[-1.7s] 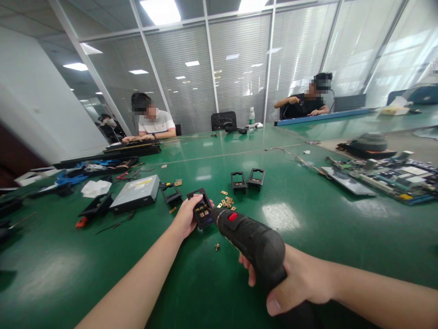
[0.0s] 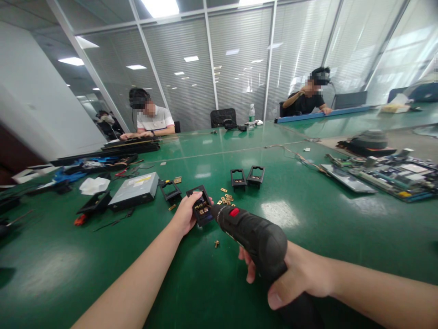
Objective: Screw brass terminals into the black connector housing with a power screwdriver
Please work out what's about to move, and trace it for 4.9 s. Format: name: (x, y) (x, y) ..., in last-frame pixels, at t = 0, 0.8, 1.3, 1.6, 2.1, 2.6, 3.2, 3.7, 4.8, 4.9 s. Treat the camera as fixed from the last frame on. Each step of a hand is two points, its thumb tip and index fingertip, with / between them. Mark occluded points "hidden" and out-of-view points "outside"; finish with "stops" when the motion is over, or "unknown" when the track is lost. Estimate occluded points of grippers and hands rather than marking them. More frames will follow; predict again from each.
right hand: (276, 317)/(243, 262) (277, 320)/(244, 262) (276, 320)/(247, 269) (275, 317)/(243, 261) (274, 317)/(242, 262) (275, 311)/(243, 260) (275, 314)/(244, 263) (275, 318)/(244, 264) (274, 304)/(251, 265) (274, 307)/(254, 269)

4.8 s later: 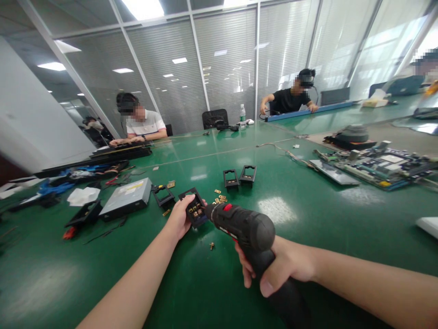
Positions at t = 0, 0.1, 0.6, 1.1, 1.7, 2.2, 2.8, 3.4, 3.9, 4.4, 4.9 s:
black power screwdriver: (250, 232) (249, 234) (247, 237) (249, 240) (249, 238) (251, 237) (246, 243) (247, 237) stops
right hand: (267, 300)/(246, 264) (267, 303)/(248, 268) (264, 308)/(247, 282) (263, 307)/(240, 270) (264, 309)/(251, 281) (265, 309)/(239, 267) (264, 313)/(259, 294) (265, 308)/(237, 265) (264, 303)/(231, 253) (263, 302)/(236, 256) (264, 302)/(236, 257)

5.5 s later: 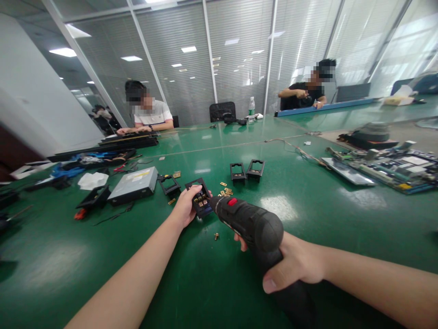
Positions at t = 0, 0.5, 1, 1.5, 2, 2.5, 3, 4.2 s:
left hand: (203, 187)/(205, 189) (203, 187)/(204, 189) (204, 188)/(203, 188) (204, 187)/(203, 188) (188, 179)/(202, 187) stops

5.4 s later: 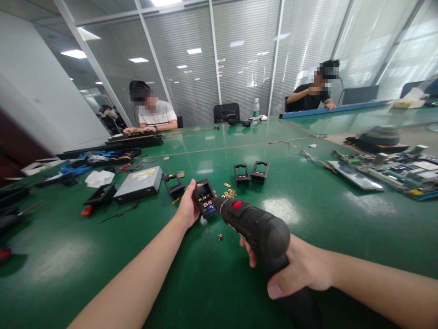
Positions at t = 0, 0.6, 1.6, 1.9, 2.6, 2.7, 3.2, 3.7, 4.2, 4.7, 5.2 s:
right hand: (277, 307)/(250, 261) (276, 303)/(244, 253) (277, 309)/(246, 257) (276, 306)/(244, 253) (275, 305)/(245, 253) (275, 305)/(245, 253) (275, 305)/(244, 253) (274, 306)/(247, 256) (272, 306)/(249, 259) (273, 305)/(247, 254) (273, 308)/(247, 253)

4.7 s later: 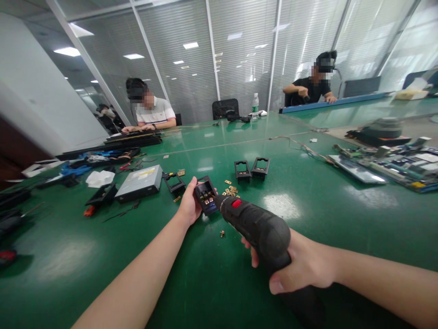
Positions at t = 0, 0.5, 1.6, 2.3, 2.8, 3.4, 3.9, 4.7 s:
right hand: (276, 299)/(249, 250) (276, 302)/(249, 249) (276, 298)/(247, 247) (280, 303)/(249, 252) (279, 305)/(247, 252) (279, 303)/(245, 248) (280, 296)/(246, 243) (266, 286)/(255, 264)

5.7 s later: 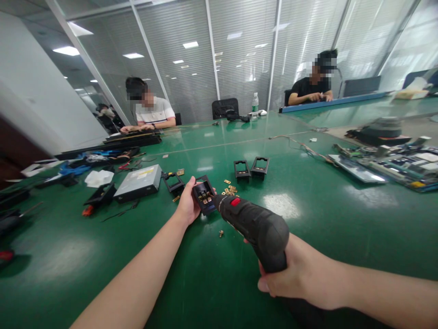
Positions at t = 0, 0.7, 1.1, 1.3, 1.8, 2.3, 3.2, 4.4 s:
black power screwdriver: (260, 229) (268, 218) (268, 219) (266, 220) (268, 213) (273, 204) (269, 208) (271, 205)
right hand: (263, 291)/(266, 278) (274, 273)/(269, 257) (277, 269)/(278, 258) (270, 261)/(275, 257) (265, 238)/(253, 218) (265, 222)/(259, 187) (270, 247)/(248, 190) (267, 241)/(263, 230)

